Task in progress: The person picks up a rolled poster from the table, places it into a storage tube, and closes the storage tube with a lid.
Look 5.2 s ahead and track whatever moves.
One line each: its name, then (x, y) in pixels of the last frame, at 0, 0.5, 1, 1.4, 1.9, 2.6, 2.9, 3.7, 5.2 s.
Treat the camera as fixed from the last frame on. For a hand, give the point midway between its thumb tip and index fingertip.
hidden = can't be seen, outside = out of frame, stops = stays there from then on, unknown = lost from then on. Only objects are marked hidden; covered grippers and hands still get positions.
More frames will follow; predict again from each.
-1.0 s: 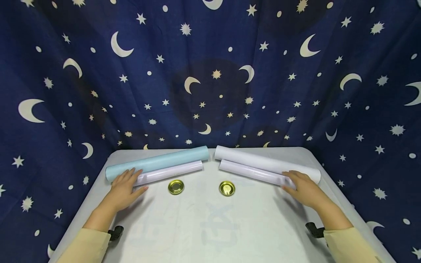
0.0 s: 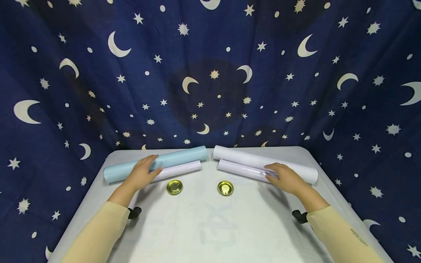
light blue storage tube: (157, 162) (157, 162) (157, 162) (156, 163) (156, 163) (156, 163) (156, 163) (150, 163) (146, 176)
rolled white poster: (257, 174) (257, 174) (257, 174) (257, 174) (256, 174) (256, 177) (257, 176) (258, 178) (262, 167)
left hand: (166, 162) (169, 157) (174, 154) (173, 155) (173, 158) (174, 160) (174, 161) (168, 159) (165, 174)
right hand: (272, 172) (268, 171) (263, 171) (262, 172) (262, 172) (261, 176) (261, 176) (262, 177) (267, 165)

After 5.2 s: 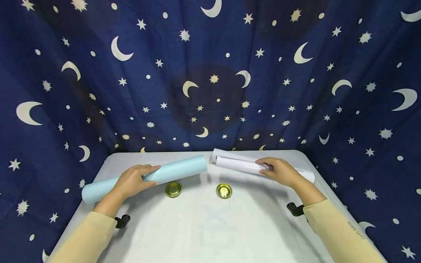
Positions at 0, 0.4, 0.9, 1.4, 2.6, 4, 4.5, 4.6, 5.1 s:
light blue storage tube: (146, 178) (150, 181) (154, 183) (157, 185) (159, 188) (160, 191) stops
rolled white poster: (261, 169) (258, 170) (252, 174) (248, 175) (236, 178) (233, 178) stops
left hand: (165, 176) (167, 179) (170, 183) (173, 185) (176, 189) stops
right hand: (265, 168) (262, 169) (257, 175) (253, 176) (242, 177) (252, 172) (265, 172) stops

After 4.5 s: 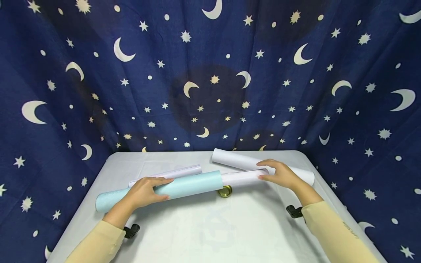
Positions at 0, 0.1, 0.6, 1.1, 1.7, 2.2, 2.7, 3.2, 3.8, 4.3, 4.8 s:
right hand: (265, 172) (266, 173) (265, 174) (261, 173) (254, 174) (249, 175) (246, 176) (245, 177) (242, 177) (238, 178) (234, 179)

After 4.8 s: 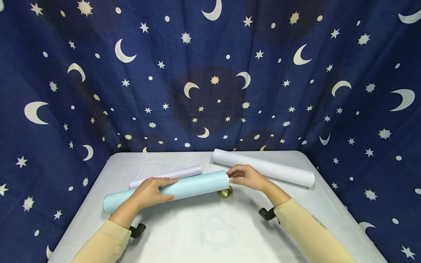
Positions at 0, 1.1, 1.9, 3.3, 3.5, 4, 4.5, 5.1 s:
light blue storage tube: (166, 190) (164, 192) (158, 195) hidden (153, 194) stops
right hand: (235, 179) (236, 181) (237, 182) (233, 190) (231, 191) (230, 192) (231, 192) (235, 189)

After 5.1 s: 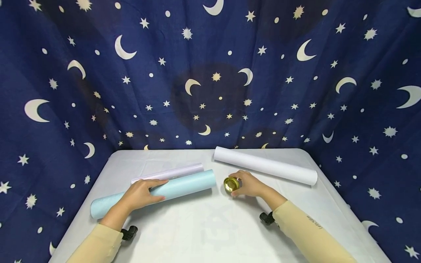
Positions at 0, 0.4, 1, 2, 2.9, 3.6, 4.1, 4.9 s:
light blue storage tube: (154, 193) (154, 193) (154, 193) (155, 192) (159, 191) (160, 191) (163, 190) (164, 190)
gold metal lid: (232, 184) (233, 184) (230, 181) (224, 175) (222, 176) (222, 177) (224, 175) (225, 174)
left hand: (172, 190) (173, 191) (173, 191) (174, 189) (177, 189) (177, 190) (180, 188) (181, 188)
right hand: (237, 187) (239, 187) (236, 183) (231, 177) (228, 178) (228, 178) (230, 176) (230, 175)

